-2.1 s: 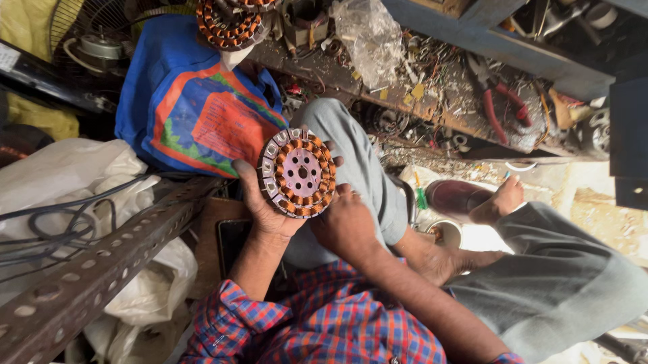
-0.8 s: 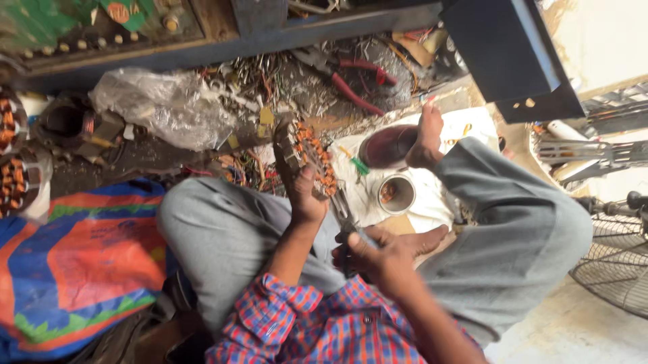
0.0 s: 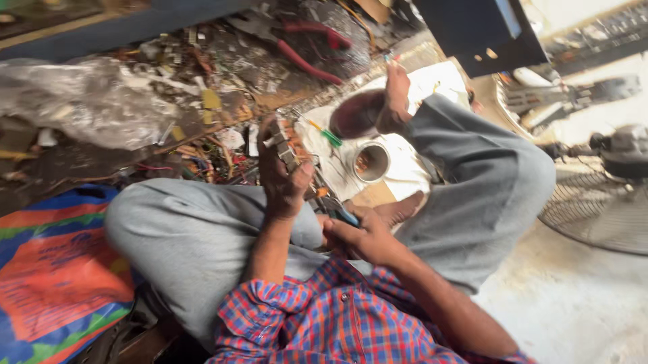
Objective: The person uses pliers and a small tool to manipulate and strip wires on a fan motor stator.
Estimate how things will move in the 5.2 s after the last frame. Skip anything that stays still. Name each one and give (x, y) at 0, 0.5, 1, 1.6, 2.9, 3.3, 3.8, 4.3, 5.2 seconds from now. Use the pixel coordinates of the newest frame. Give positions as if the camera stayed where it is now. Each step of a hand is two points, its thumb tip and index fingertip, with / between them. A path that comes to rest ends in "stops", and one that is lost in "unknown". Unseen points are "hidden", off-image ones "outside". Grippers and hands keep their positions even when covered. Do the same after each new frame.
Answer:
copper-wound fan stator: (294, 157) (286, 155) (290, 151) (284, 159) (284, 128) (278, 142) (300, 153) (300, 150) (290, 142)
teal-handled pliers: (332, 205) (418, 168) (411, 164) (268, 82) hidden hidden hidden (263, 74) (263, 74)
small blue-handled wire cutter: hidden hidden hidden hidden hidden hidden hidden (361, 215) (394, 198)
left hand: (306, 169)/(287, 135) (278, 134)/(285, 136) (261, 131)/(287, 126) (250, 139)/(276, 139) (281, 131)/(268, 112) (265, 135)/(263, 125) (286, 150)/(279, 140) (292, 156)/(282, 142) (284, 152)/(277, 137)
right hand: (334, 228)/(335, 235) (426, 181)/(429, 181) (418, 176)/(423, 179) (285, 97)/(294, 89) (381, 150)/(362, 129) (341, 252)/(342, 246) (347, 263)/(348, 255) (353, 220)/(343, 211) (379, 213)/(388, 200)

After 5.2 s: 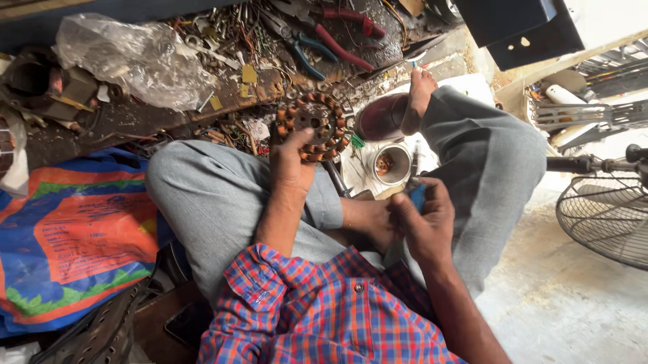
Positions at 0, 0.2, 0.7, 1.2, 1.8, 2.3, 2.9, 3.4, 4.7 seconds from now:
copper-wound fan stator: (315, 124) (316, 126) (316, 127) (313, 134) (309, 132) (301, 141) (312, 137) (322, 139) (344, 134)
small blue-handled wire cutter: (415, 184) (404, 188) (389, 191) (366, 196) (377, 187) (403, 164) (379, 187) (364, 196) (375, 196)
left hand: (308, 133)/(302, 119) (310, 130)/(313, 119) (308, 130)/(295, 114) (307, 133)/(296, 113) (305, 129)/(295, 112) (295, 140)/(286, 121) (309, 141)/(302, 125) (318, 147)/(312, 116) (316, 123)/(325, 114)
right hand: (399, 198)/(409, 186) (381, 201)/(386, 192) (375, 200)/(384, 193) (366, 206)/(364, 199) (373, 203)/(366, 178) (404, 191)/(383, 161) (374, 222)/(359, 204) (364, 215)/(349, 207) (380, 212)/(363, 209)

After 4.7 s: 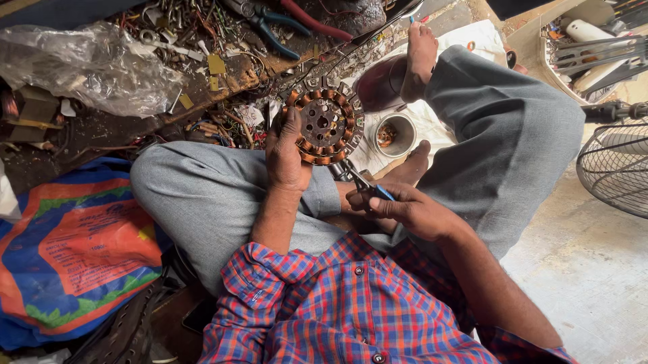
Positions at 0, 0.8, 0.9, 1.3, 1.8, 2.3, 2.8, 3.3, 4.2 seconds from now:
copper-wound fan stator: (324, 121) (329, 129) (329, 129) (331, 128) (323, 129) (324, 124) (324, 122) (306, 110) (319, 116)
small blue-handled wire cutter: (366, 186) (367, 183) (368, 183) (372, 182) (362, 173) (365, 183) (365, 171) (369, 186) (364, 181)
left hand: (290, 114)/(300, 101) (300, 120)/(308, 106) (296, 120)/(307, 107) (297, 124)/(306, 108) (291, 121)/(295, 105) (290, 118)/(296, 101) (292, 117)/(297, 104) (272, 110)/(294, 92) (283, 110)/(294, 96)
right hand: (371, 203)/(354, 201) (379, 180)/(360, 194) (380, 180)/(362, 195) (365, 194)/(363, 197) (353, 179)/(365, 177) (361, 192)/(359, 185) (359, 182)/(374, 197) (367, 194)/(370, 201) (370, 197)/(348, 194)

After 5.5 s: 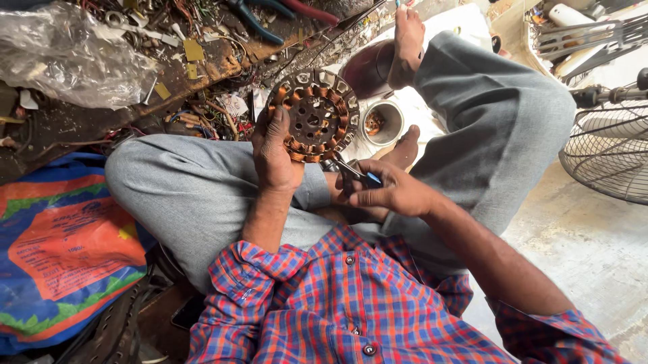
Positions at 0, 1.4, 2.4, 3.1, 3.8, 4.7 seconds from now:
copper-wound fan stator: (314, 117) (299, 105) (309, 109) (306, 110) (306, 112) (315, 114)
small blue-handled wire cutter: (357, 176) (342, 226) (353, 183) (352, 179) (352, 183) (354, 173)
left hand: (278, 109)/(285, 92) (263, 103)/(268, 81) (273, 103)/(280, 85) (269, 103)/(279, 86) (268, 105)/(278, 88) (278, 109)/(284, 88)
right hand: (352, 202)/(340, 182) (342, 247)/(341, 234) (356, 200)/(338, 184) (358, 209)/(335, 190) (362, 206)/(336, 190) (358, 178)/(349, 176)

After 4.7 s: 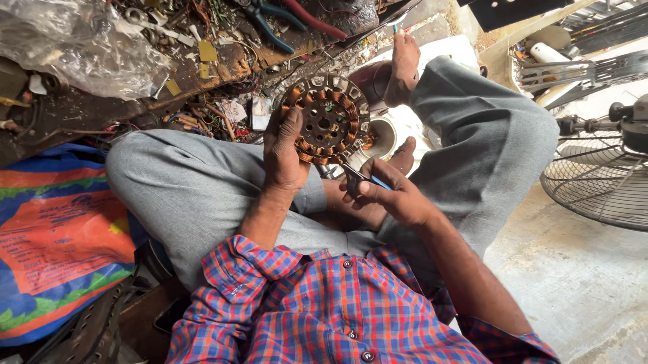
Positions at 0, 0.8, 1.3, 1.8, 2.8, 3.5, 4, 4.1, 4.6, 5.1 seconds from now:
copper-wound fan stator: (325, 120) (321, 117) (296, 127) (279, 123) (276, 120) (288, 112) (311, 135) (308, 138) (303, 122) (301, 116)
teal-handled pliers: (255, 11) (255, 11) (255, 11) (253, 17) (339, 181) (324, 178) (340, 183) (345, 181) (420, 155) (387, 132)
small blue-handled wire cutter: (360, 178) (386, 115) (316, 122) outside stops
left hand: (290, 112)/(297, 94) (291, 112)/(300, 99) (285, 108)/(300, 101) (232, 113)/(270, 96) (224, 110)/(280, 82) (241, 117)/(269, 91) (289, 120)/(298, 93) (311, 121)/(294, 82) (309, 100)/(296, 81) (247, 102)/(293, 81)
right hand: (361, 184)/(352, 182) (374, 125)/(361, 125) (308, 135)/(317, 122) (271, 38)/(281, 19) (348, 194)/(335, 201) (324, 190)/(323, 197) (335, 204)/(341, 212) (344, 196)/(345, 191) (429, 161)/(432, 160) (389, 149)/(397, 162)

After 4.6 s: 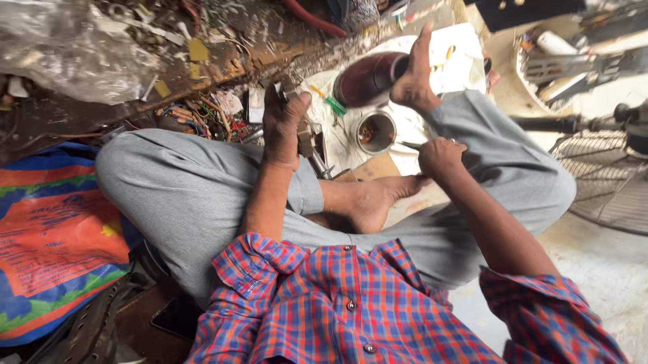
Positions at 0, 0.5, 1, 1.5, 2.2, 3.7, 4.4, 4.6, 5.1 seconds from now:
copper-wound fan stator: (298, 119) (294, 114) (296, 130) (315, 111) (284, 103) (298, 105) (306, 114) stops
teal-handled pliers: (418, 148) (383, 127) (242, 29) (246, 22) stops
small blue-handled wire cutter: outside outside outside outside outside (372, 181) (341, 175) (346, 172) (352, 171)
left hand: (302, 97)/(289, 77) (239, 101)/(285, 78) (266, 97)/(287, 98) (292, 108)/(282, 91) (273, 105)/(264, 91) (289, 117)/(289, 102) (302, 118)/(295, 103) (304, 121)/(298, 103) (297, 115)/(295, 106)
right hand: (427, 154)/(430, 153) (386, 145)/(394, 157) (264, 71)/(269, 34) (365, 98)/(335, 98) outside (364, 203)/(346, 186) (349, 183)/(335, 191) (359, 165)/(340, 184) (344, 184)/(345, 177)

